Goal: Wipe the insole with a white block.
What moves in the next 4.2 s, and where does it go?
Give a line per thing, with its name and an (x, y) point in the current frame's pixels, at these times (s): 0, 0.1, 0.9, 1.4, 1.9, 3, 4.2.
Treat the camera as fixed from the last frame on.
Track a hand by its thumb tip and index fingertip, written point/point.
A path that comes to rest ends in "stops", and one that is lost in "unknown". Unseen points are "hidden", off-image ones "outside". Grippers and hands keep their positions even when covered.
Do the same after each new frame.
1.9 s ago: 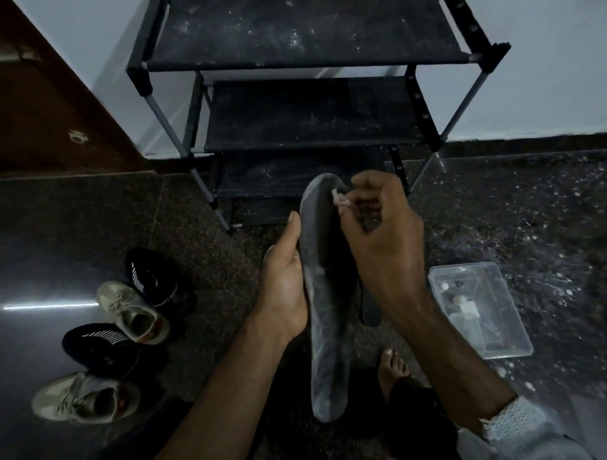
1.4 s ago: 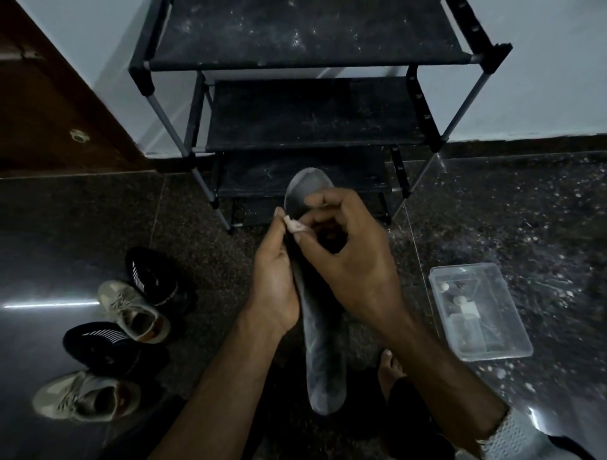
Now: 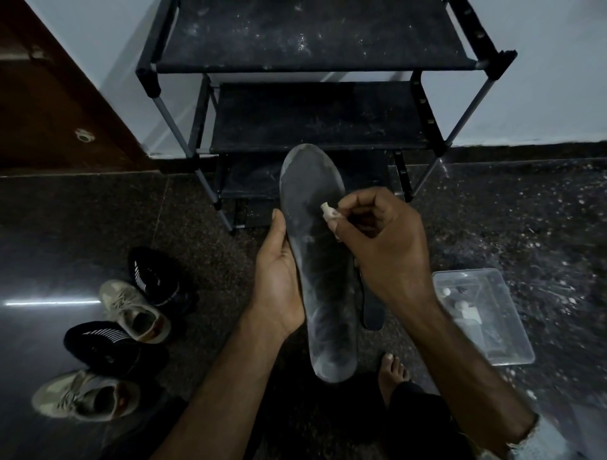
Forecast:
gray insole: (322, 261) (319, 260) (310, 259) (303, 262) (303, 286) (296, 266) (314, 240)
small white block: (329, 212) (325, 213) (310, 225) (297, 233) (287, 241) (292, 241) (334, 209)
left hand: (284, 215)/(333, 213) (282, 214)/(331, 213) (277, 212)/(332, 211) (275, 211)/(329, 211) (274, 213)/(324, 211) (268, 208)/(321, 204) (285, 217)/(318, 223)
right hand: (331, 216)/(339, 207) (331, 217)/(337, 208) (317, 232)/(316, 222) (304, 239)/(305, 227) (292, 243)/(291, 234) (299, 244)/(296, 230) (336, 212)/(343, 207)

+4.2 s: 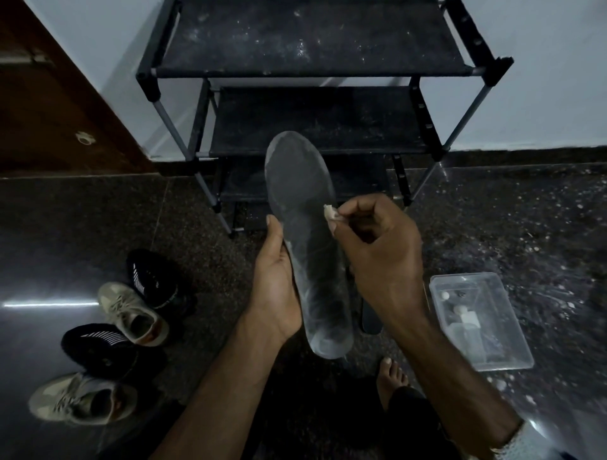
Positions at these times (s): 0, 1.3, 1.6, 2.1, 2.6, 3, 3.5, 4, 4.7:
gray insole: (311, 245) (302, 240) (291, 228) (291, 234) (291, 229) (299, 215) (289, 209) stops
small white block: (331, 213) (316, 231) (294, 243) (303, 239) (311, 242) (326, 224) (284, 253) (283, 261) (313, 241)
left hand: (282, 221)/(316, 227) (272, 217)/(328, 224) (262, 214)/(320, 216) (260, 214)/(323, 215) (255, 209)/(308, 207) (271, 221)/(317, 214) (261, 212)/(317, 220) (261, 215)/(317, 221) (265, 213)/(301, 215)
right hand: (333, 217)/(340, 212) (318, 237)/(320, 225) (296, 248)/(297, 232) (301, 242)/(306, 231) (308, 245)/(315, 239) (326, 227)/(335, 221) (292, 255)/(288, 247) (285, 261)/(288, 250) (311, 244)/(318, 235)

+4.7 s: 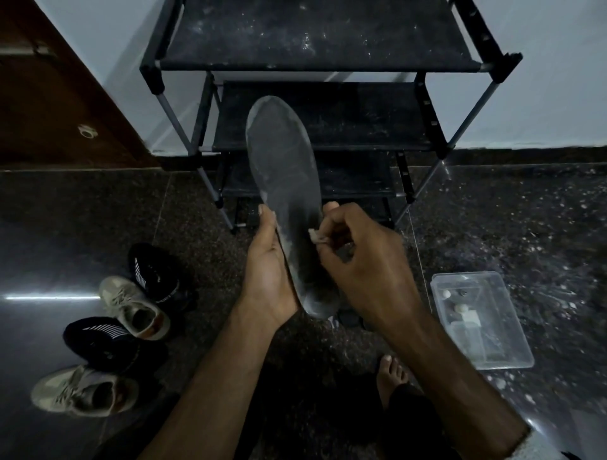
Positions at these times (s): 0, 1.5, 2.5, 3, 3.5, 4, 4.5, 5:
gray insole: (293, 206) (283, 190) (270, 185) (264, 187) (261, 187) (267, 188) (275, 191) (283, 193)
small white block: (317, 236) (313, 235) (288, 264) (283, 275) (298, 265) (310, 253) (321, 238) (315, 246)
left hand: (269, 208)/(305, 211) (265, 204)/(322, 204) (253, 204)/(311, 202) (248, 205)/(300, 201) (244, 203)/(299, 198) (253, 200)/(315, 203) (260, 201)/(327, 210) (259, 204)/(314, 201)
right hand: (315, 239)/(322, 231) (318, 242)/(316, 234) (292, 266)/(292, 250) (284, 276)/(288, 262) (295, 266)/(304, 258) (308, 257)/(317, 253) (321, 246)/(328, 242) (317, 252)/(323, 247)

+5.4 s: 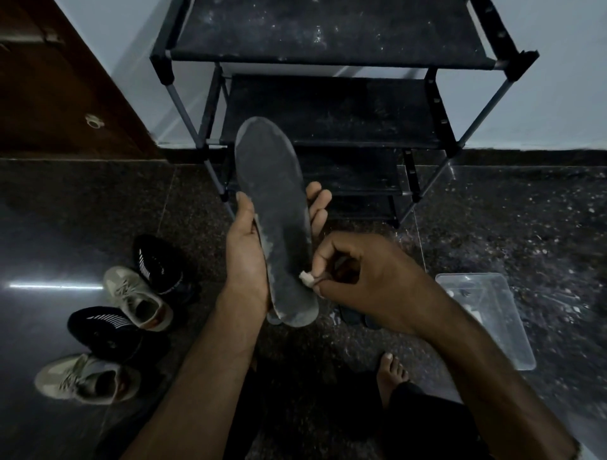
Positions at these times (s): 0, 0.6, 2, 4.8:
gray insole: (281, 220) (301, 220) (320, 215) (315, 277)
gray insole with wavy pattern: (273, 319) (273, 319) (273, 319) (283, 266)
small white block: (307, 279) (288, 285) hidden hidden
left hand: (248, 194)/(306, 191) (266, 200)/(328, 205) (283, 201)/(325, 204) (283, 283)/(275, 284)
right hand: (312, 282)/(314, 275) (299, 281)/(293, 280) (341, 244)/(338, 256) (334, 274)/(334, 277)

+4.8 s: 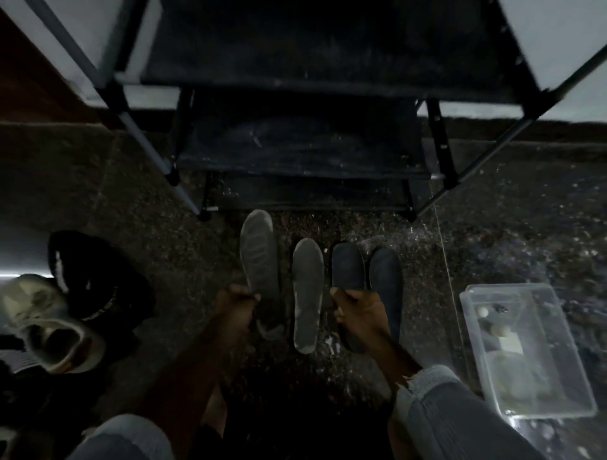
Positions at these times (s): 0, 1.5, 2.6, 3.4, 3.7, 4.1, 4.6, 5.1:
gray insole with wavy pattern: (262, 273) hidden hidden outside outside outside outside outside
small white block: hidden hidden (316, 352) (464, 236) (294, 377) outside hidden (268, 443)
left hand: (262, 295)/(252, 296) (92, 256)/(318, 241) (300, 297)/(480, 340) (319, 309)/(429, 299) (257, 284)/(394, 288) (224, 265)/(387, 286) (212, 273)/(397, 292) (235, 270)/(409, 291)
right hand: (334, 291)/(334, 293) (393, 451)/outside (380, 381)/(322, 332) (510, 251)/(464, 228) (327, 398)/(292, 352) unknown

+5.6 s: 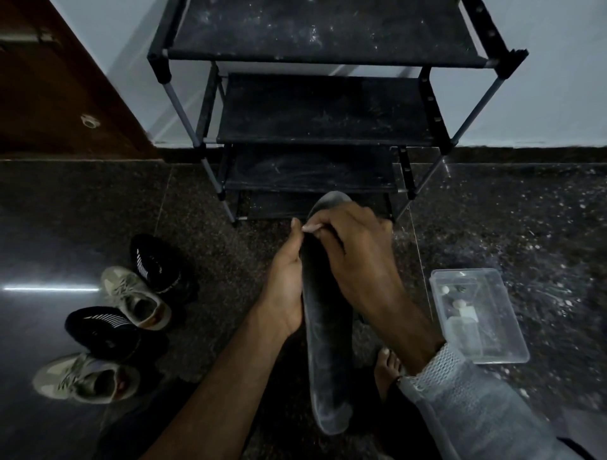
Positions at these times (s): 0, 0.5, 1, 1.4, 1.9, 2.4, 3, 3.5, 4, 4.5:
gray insole with wavy pattern: (326, 311) (330, 313) (332, 312) (333, 307) (330, 293) (326, 286) (314, 284) (327, 289) (321, 282) (316, 277)
small white block: (311, 228) (330, 216) (344, 207) (353, 200) (352, 203) (339, 217) (306, 238) (325, 216) (315, 229) (319, 231)
left hand: (299, 222)/(341, 230) (305, 224)/(345, 231) (308, 223)/(348, 233) (306, 219)/(353, 230) (309, 221)/(350, 230) (296, 217)/(341, 224) (285, 214)/(336, 220) (298, 221)/(341, 225) (285, 217)/(332, 223) (278, 214)/(329, 218)
right hand: (316, 225)/(307, 225) (336, 217)/(326, 214) (350, 207)/(345, 205) (354, 198)/(355, 193) (352, 202)/(351, 199) (337, 217)/(340, 219) (307, 238)/(301, 237) (327, 216)/(323, 214) (315, 230)/(312, 228) (320, 231)/(319, 230)

